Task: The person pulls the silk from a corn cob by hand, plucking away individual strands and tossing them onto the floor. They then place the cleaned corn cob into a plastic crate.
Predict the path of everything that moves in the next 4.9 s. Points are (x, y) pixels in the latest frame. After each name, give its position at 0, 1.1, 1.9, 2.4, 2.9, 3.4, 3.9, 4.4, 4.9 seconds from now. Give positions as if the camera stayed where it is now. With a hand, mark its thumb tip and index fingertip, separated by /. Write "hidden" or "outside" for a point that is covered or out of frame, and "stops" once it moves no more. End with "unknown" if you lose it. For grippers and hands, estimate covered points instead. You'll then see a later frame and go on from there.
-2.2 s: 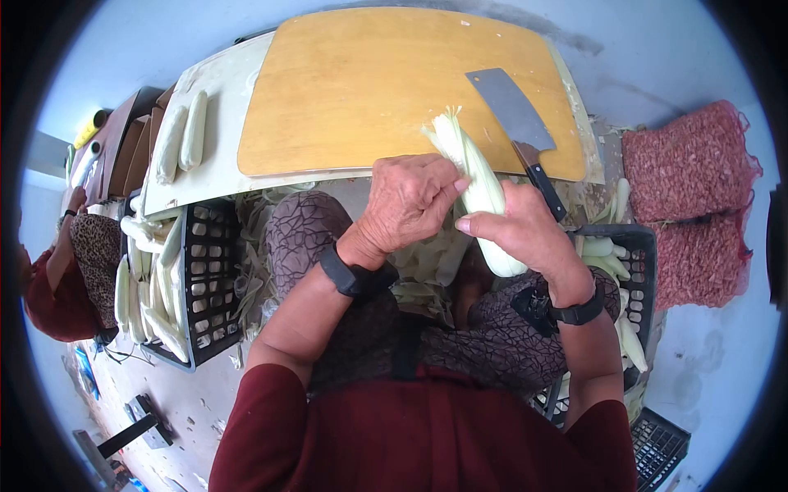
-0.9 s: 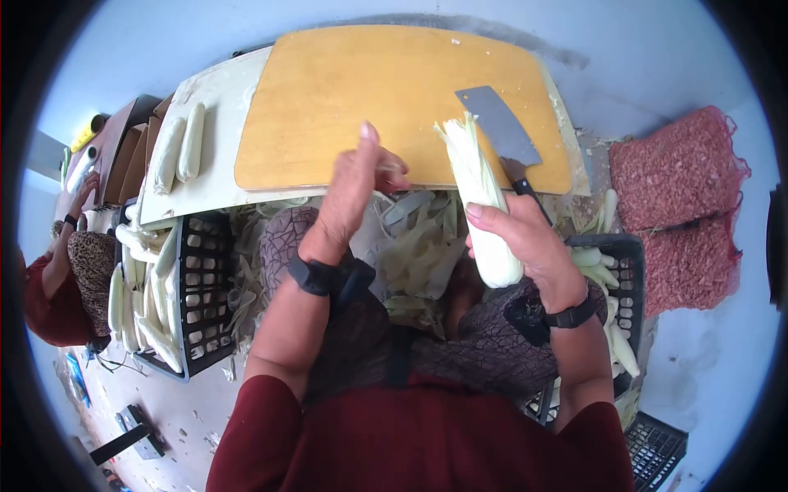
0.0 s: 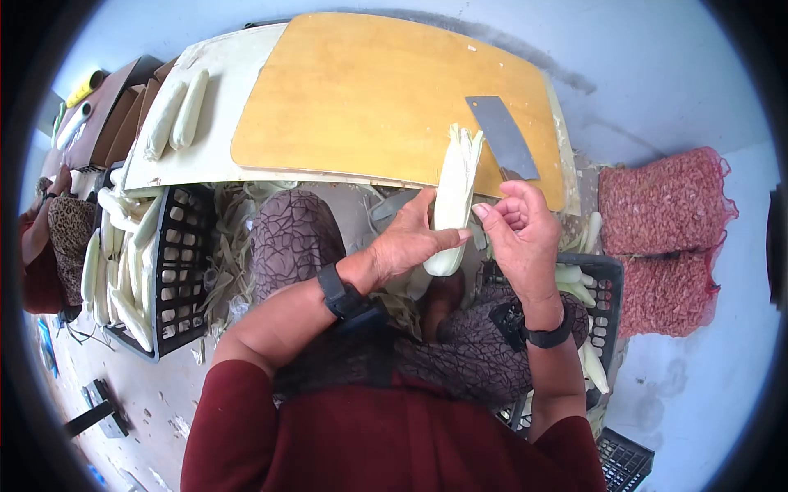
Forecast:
pale green corn cob in husk: (454, 200) (469, 213) (458, 208) (471, 212) (478, 223) (473, 232) (479, 241) (474, 227) (474, 211)
left hand: (467, 237)/(461, 197) (470, 247)/(452, 215) (460, 236)/(452, 214) (467, 250)/(467, 218) (468, 258)/(468, 228) (470, 230)/(479, 236) (473, 240)/(485, 253) (471, 241)/(469, 236) (469, 244)/(452, 212)
right hand: (477, 209)/(501, 187) (489, 207)/(499, 224) (511, 214)/(509, 219) (524, 197)/(522, 187) (535, 200)/(532, 205) (501, 212)/(502, 185) (509, 201)/(500, 196) (563, 170)/(547, 185) (494, 202)/(509, 210)

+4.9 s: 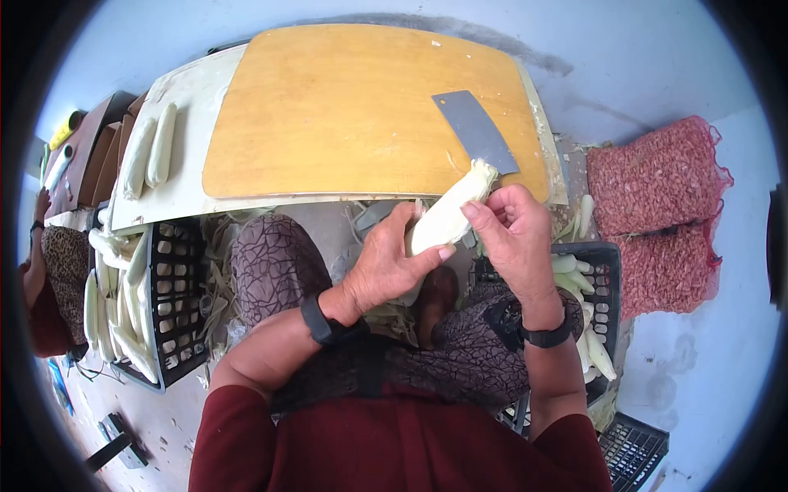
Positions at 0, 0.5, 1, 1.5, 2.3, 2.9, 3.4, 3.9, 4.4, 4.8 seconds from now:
pale green corn cob in husk: (448, 216) (456, 219) (459, 217) (448, 219) (482, 225) (477, 254) (477, 220) (485, 214) (469, 230) (466, 237)
left hand: (446, 252)/(426, 219) (446, 257)/(430, 222) (449, 263)/(432, 220) (444, 258)/(423, 212) (481, 275)/(473, 195) (530, 284)/(531, 210) (511, 236)/(511, 174) (460, 192)/(465, 153) (434, 194)/(453, 141) (435, 189)/(449, 163)
right hand: (465, 206)/(485, 211) (497, 191)/(496, 212) (462, 231)/(463, 190) (423, 285)/(426, 208) (427, 291)/(436, 222) (435, 295)/(445, 218) (421, 266)/(432, 219) (439, 247)/(468, 206) (441, 285)/(437, 256) (444, 299)/(434, 262)

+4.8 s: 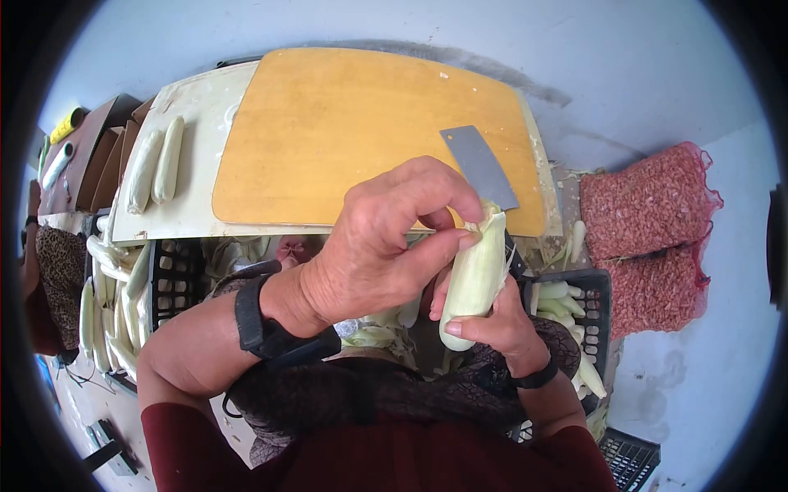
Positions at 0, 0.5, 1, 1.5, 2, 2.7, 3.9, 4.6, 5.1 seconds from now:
pale green corn cob in husk: (475, 274) (482, 281) (484, 281) (478, 273) (476, 264) (476, 268) (488, 264) (502, 270) (485, 269)
left hand: (457, 238)/(473, 218) (455, 261)/(481, 264) (478, 261)/(481, 254) (474, 225)/(471, 209) (466, 201)/(460, 200) (465, 219)/(451, 216) (460, 173)/(457, 178) (443, 147)/(433, 169) (465, 164)/(472, 171)
right hand: (454, 330)/(445, 296) (465, 338)/(443, 274) (466, 336)/(446, 290) (462, 328)/(449, 292) (463, 313)/(452, 296) (474, 325)/(449, 292) (492, 323)/(456, 295) (515, 323)/(473, 300) (480, 319)/(460, 294)

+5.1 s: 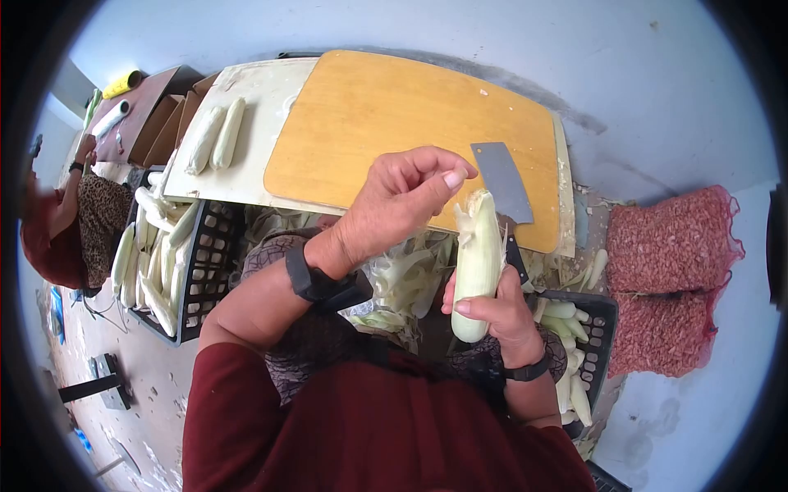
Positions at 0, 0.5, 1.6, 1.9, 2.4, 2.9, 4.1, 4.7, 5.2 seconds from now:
pale green corn cob in husk: (477, 266) (473, 258) (480, 252) (478, 252) (474, 248) (482, 250) (494, 264) (487, 263) (483, 267)
left hand: (461, 176)/(470, 181) (461, 202)/(466, 192) (472, 219)/(456, 203) (467, 211)/(450, 209) (450, 188)/(440, 194) (455, 166)/(444, 177) (462, 165)/(469, 186) (474, 215)/(470, 209) (458, 177)/(441, 189)
right hand: (464, 306)/(453, 283) (453, 288)/(451, 282) (452, 280)/(464, 257) (451, 280)/(466, 258) (452, 279)/(469, 258) (462, 282)/(466, 266) (480, 306)/(467, 285) (469, 303)/(464, 290) (467, 307)/(460, 294)

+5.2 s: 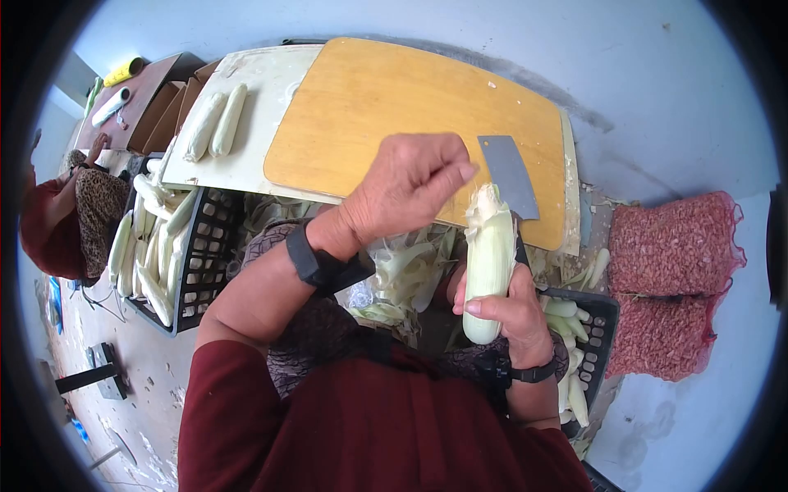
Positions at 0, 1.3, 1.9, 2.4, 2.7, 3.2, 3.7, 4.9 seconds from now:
pale green corn cob in husk: (489, 263) (500, 260) (501, 256) (499, 248) (498, 240) (494, 239) (492, 237) (524, 263)
left hand: (468, 168)/(449, 181) (489, 219)/(493, 225) (493, 217)/(490, 214) (500, 210)/(477, 215) (492, 214)/(470, 212) (480, 192)/(461, 204) (475, 180)/(456, 189) (518, 260)/(527, 242)
right hand: (471, 304)/(464, 290) (480, 300)/(469, 284) (477, 295)/(474, 280) (471, 282)/(485, 259) (475, 273)/(498, 248) (476, 271)/(503, 250) (480, 271)/(507, 255) (516, 305)/(489, 279)

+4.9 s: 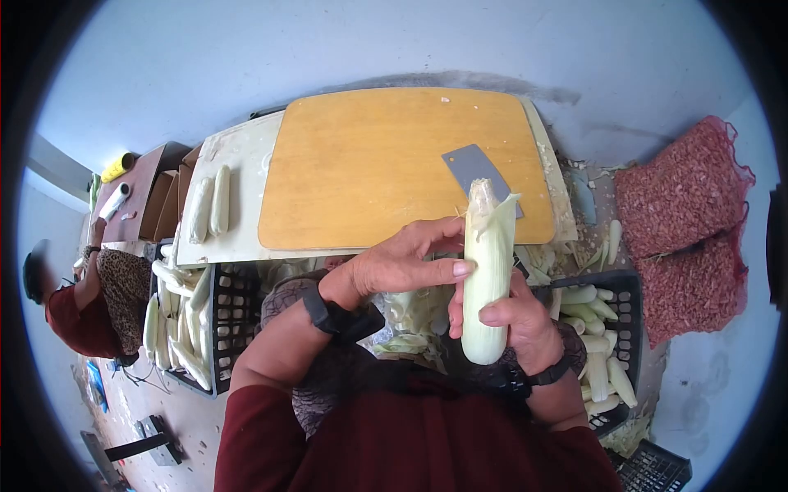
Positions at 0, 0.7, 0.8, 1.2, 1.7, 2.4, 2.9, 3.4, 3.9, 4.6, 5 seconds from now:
pale green corn cob in husk: (488, 271) (474, 254) (473, 253) (474, 243) (475, 241) (475, 242) (468, 256) (465, 262) (470, 262) (477, 262) (477, 262)
left hand: (474, 270)/(489, 248) (478, 251)/(481, 225) (469, 226)/(474, 210) (435, 199)/(446, 192) (435, 201)/(447, 197) (430, 208)/(441, 203) (434, 196)/(443, 187) (438, 199)/(442, 196) (437, 204)/(434, 204) (455, 251)/(451, 247) (442, 225)/(450, 201)
right hand: (485, 314)/(459, 294) (451, 291)/(450, 279) (449, 292)/(453, 275) (449, 284)/(473, 260) (453, 282)/(482, 254) (452, 281)/(481, 257) (450, 294)/(454, 280) (451, 299)/(444, 285) unknown

